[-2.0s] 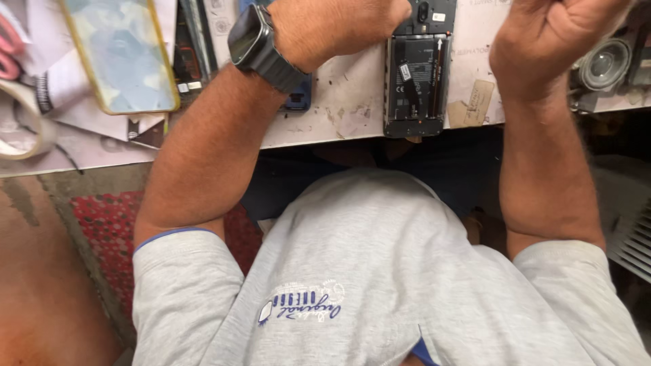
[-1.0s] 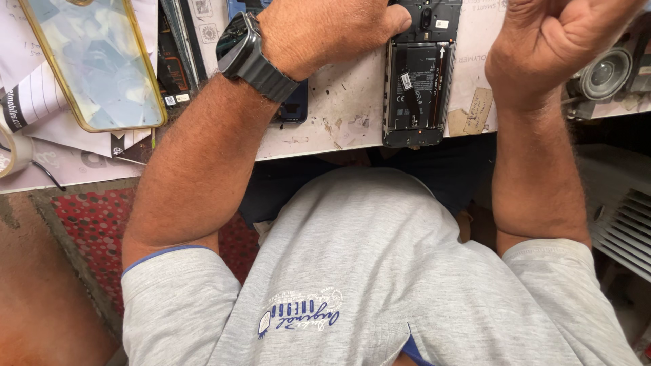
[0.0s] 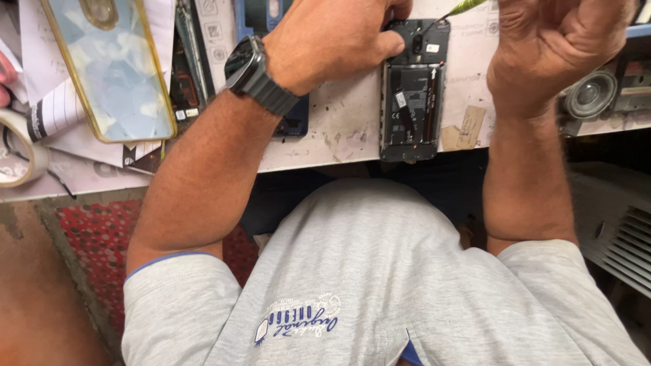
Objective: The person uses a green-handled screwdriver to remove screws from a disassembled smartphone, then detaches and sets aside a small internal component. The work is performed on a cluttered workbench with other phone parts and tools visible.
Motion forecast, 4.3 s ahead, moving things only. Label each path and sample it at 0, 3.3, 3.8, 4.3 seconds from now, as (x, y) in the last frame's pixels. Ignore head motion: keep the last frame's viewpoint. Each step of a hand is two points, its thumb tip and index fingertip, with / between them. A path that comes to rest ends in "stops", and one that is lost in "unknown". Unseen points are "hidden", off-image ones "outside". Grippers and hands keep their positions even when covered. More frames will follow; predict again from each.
disassembled black smartphone: (414, 90) hidden (422, 68) (424, 67)
right hand: outside outside/(507, 5) outside/(496, 3) outside/(503, 14)

